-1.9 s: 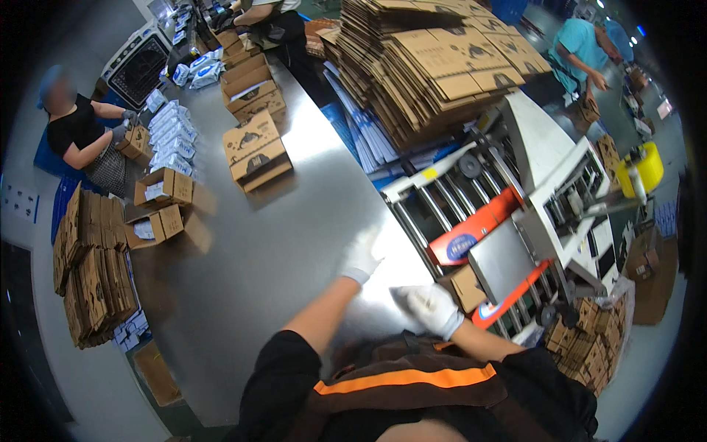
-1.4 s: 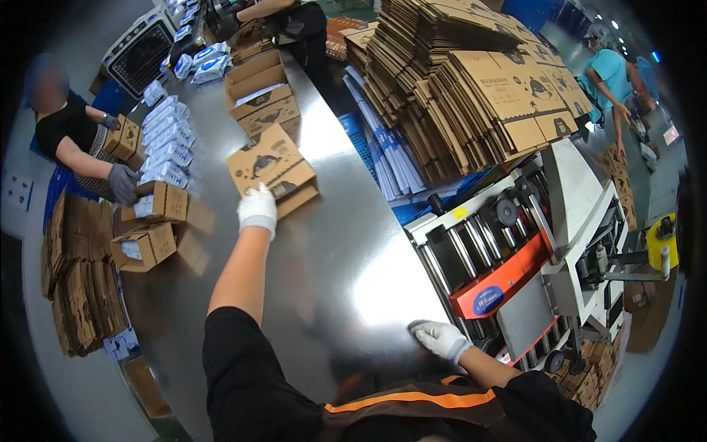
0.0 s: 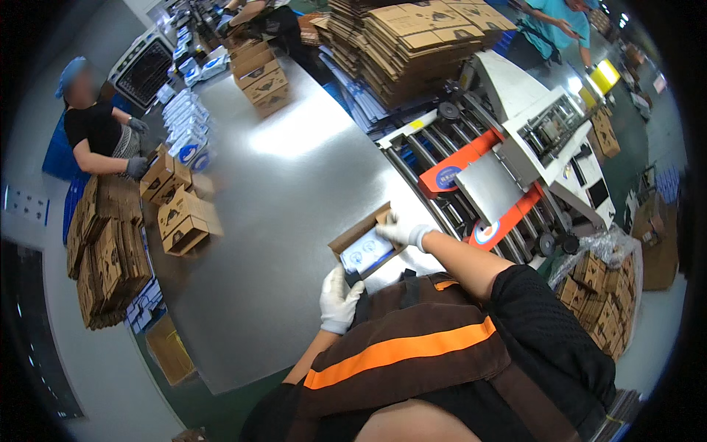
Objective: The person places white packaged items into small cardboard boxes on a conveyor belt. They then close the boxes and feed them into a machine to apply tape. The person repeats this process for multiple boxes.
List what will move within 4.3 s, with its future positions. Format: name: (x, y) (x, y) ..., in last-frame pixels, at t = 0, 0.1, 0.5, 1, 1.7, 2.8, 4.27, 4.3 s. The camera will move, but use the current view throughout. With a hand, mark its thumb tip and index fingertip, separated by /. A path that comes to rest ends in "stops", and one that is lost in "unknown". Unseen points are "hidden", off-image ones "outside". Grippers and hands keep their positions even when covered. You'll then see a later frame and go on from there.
small cardboard box: (368, 245) (370, 245) (369, 238) (368, 237) (408, 233) hidden hidden hidden
small cardboard box: (187, 221) (187, 221) (187, 221) (187, 221) (187, 221) (203, 251) (239, 263) (241, 264)
small cardboard box: (168, 180) (168, 180) (168, 180) (168, 180) (168, 180) (168, 180) (249, 236) (248, 237)
small cardboard box: hidden hidden (174, 175) (174, 175) (174, 175) (174, 175) (188, 226) (189, 227)
left hand: (359, 280)/(342, 265) (371, 279)/(363, 262) (357, 262)/(352, 249) (350, 268)/(343, 249) (390, 251)/(363, 242) (218, 285)/(199, 268) (225, 234)/(223, 237) (228, 236)/(227, 236)
right hand: (376, 229)/(387, 231) (378, 240)/(387, 233) (375, 217)/(378, 227) (382, 258)/(374, 239) (397, 263)/(395, 232) (288, 269)/(280, 247) (236, 267)/(258, 259) (241, 272)/(260, 263)

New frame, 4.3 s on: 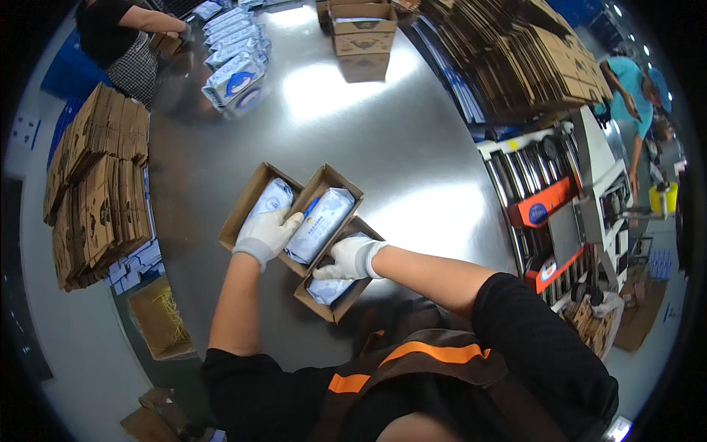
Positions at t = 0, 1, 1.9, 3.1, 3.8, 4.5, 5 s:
small cardboard box: (339, 274) (505, 263) (514, 276) hidden hidden hidden hidden
small cardboard box: (319, 221) (493, 297) (493, 297) (481, 290) (540, 258) (568, 262) hidden
small cardboard box: (262, 208) (368, 249) (368, 249) (402, 239) (423, 235) (423, 235) (462, 246)
left hand: (298, 217)/(290, 215) (465, 257)/(445, 229) (471, 274)/(443, 266) (411, 262)/(404, 253) (482, 249)/(473, 235) (505, 259)/(497, 243) (477, 259)/(473, 250)
right hand: (317, 274)/(335, 260) (527, 246)/(521, 242) (511, 264)/(514, 246) (457, 261)/(458, 242) (503, 237)/(499, 238) (534, 254)/(533, 245) (504, 252)/(503, 229)

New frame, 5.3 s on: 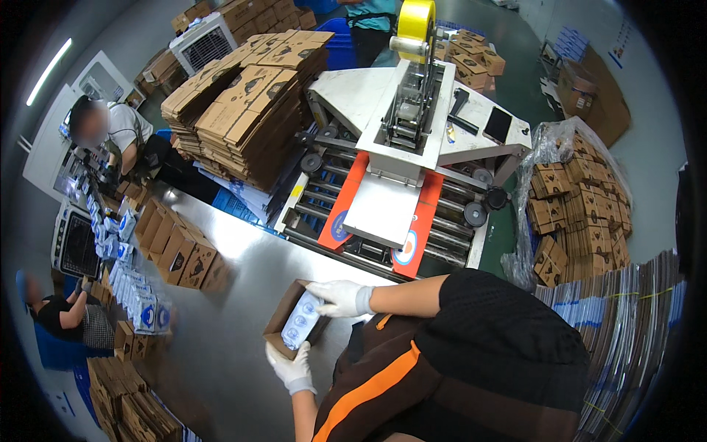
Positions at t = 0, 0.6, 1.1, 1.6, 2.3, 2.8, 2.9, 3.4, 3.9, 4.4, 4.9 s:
small cardboard box: (298, 318) (307, 313) (363, 272) hidden hidden hidden hidden hidden hidden hidden hidden
small cardboard box: (190, 263) (190, 263) (190, 263) (190, 263) (201, 262) (233, 283) (251, 295) (323, 327) (328, 315) (321, 317) (350, 296)
small cardboard box: (170, 244) (170, 244) (170, 244) (170, 244) (180, 238) (205, 269) (222, 278) (287, 311) (280, 309) stops
small cardboard box: (156, 229) (156, 229) (156, 229) (156, 229) (162, 223) (179, 263) (196, 272) (251, 303) stops
left hand: (309, 344)/(269, 339) (300, 323)/(288, 324) (353, 286)/(364, 292) (197, 271)/(190, 264) (184, 250)/(161, 231) (212, 272)/(194, 262) (233, 284)/(211, 271) (299, 333)/(259, 310) (317, 345)/(298, 345) (310, 323)/(295, 330) (333, 312)/(334, 315)
right hand: (318, 309)/(311, 290) (298, 323)/(289, 310) (363, 272)/(350, 256) (333, 306)/(344, 317) (344, 308)/(355, 320) (338, 307)/(346, 320) (335, 302)/(341, 317) (333, 296)/(331, 290) (337, 290)/(345, 287) (315, 307)/(301, 289) (351, 317)/(336, 288)

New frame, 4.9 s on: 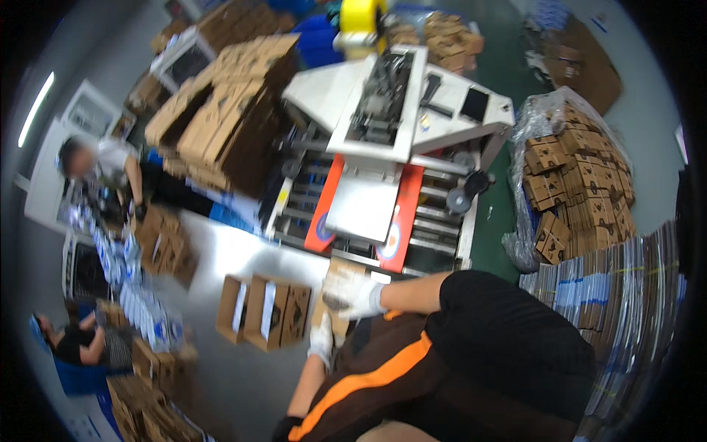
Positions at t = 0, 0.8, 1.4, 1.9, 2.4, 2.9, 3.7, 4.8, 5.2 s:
small cardboard box: (340, 294) (350, 246) hidden hidden hidden hidden hidden hidden hidden
small cardboard box: (276, 313) (276, 313) (302, 299) (309, 293) (329, 285) (352, 256) hidden hidden hidden
small cardboard box: (235, 308) (235, 308) (235, 308) (235, 308) (235, 308) (235, 308) (284, 315) (314, 312) (328, 294)
left hand: (326, 310)/(330, 313) (318, 275)/(299, 269) (306, 330)/(271, 326) (301, 309)/(302, 309) (320, 297)/(311, 300) (340, 255)/(342, 252) (297, 319)/(288, 314) (311, 325)/(306, 323) (321, 312)/(324, 312)
right hand: (342, 314)/(326, 287) (355, 286)/(348, 279) (322, 284)/(318, 265) (315, 298)/(328, 293) (330, 312)/(314, 282) (345, 267)/(336, 245) (322, 281)/(317, 261) (308, 319)/(297, 302) (328, 315)/(313, 294)

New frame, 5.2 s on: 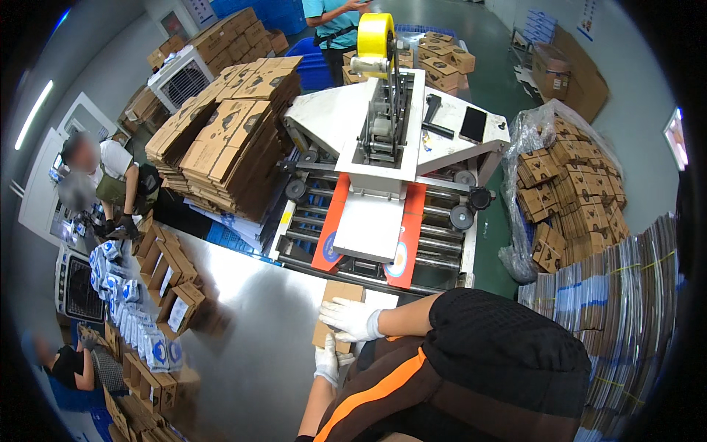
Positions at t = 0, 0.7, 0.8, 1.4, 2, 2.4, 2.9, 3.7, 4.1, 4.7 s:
small cardboard box: (338, 315) (359, 263) hidden hidden hidden hidden hidden hidden hidden hidden
small cardboard box: (181, 309) (181, 309) (181, 309) (181, 309) (181, 309) (181, 309) (181, 309) (181, 309) (181, 309) (197, 332)
left hand: (330, 333)/(332, 333) (334, 307)/(344, 307) (332, 323)/(342, 324) (344, 338)/(349, 340) (346, 328)/(351, 330) (307, 322)/(303, 320) (388, 72)/(354, 52) (349, 236)/(334, 214) (244, 328)/(234, 323) (202, 342)/(205, 338)
right hand: (337, 335)/(322, 315) (365, 298)/(360, 294) (368, 287)/(362, 286) (355, 266)/(347, 265) (373, 256)/(363, 256) (437, 97)/(411, 98) (394, 18)/(374, 25) (426, 60)/(412, 48) (303, 272)/(299, 269) (158, 265)/(146, 259)

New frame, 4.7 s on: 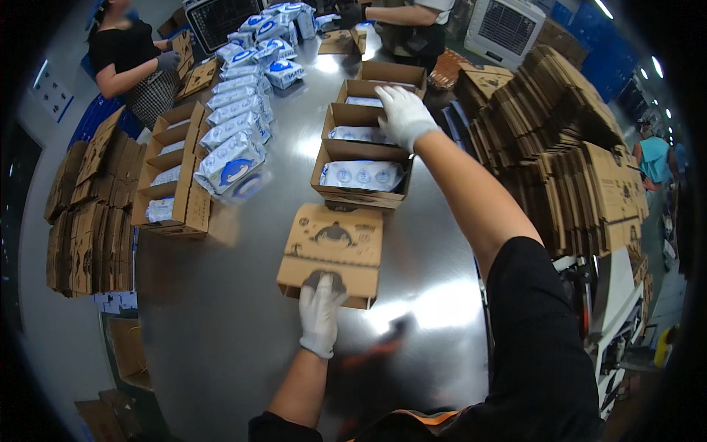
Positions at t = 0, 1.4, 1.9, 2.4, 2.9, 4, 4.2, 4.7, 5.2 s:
small cardboard box: (331, 254) (466, 416) (470, 421) (466, 409) (476, 401) (488, 408) (493, 409) (531, 414) hidden
small cardboard box: (360, 177) (360, 177) (360, 177) (360, 177) (360, 177) (360, 177) (360, 177) (370, 330) (439, 377)
small cardboard box: (368, 101) (349, 394) stops
left hand: (325, 275)/(328, 266) outside outside/(427, 419) (441, 416)/(428, 408) (442, 400)/(417, 387) (458, 400)/(439, 392) (464, 401)/(446, 394) (444, 411)/(430, 402) outside/(430, 438)
right hand: (384, 116)/(381, 88) (493, 381)/(495, 376) (495, 387)/(502, 392) (475, 398)/(474, 390) (460, 425)/(475, 399) (479, 417)/(492, 393) (480, 421)/(494, 399) (506, 426)/(513, 412) (501, 420)/(506, 397)

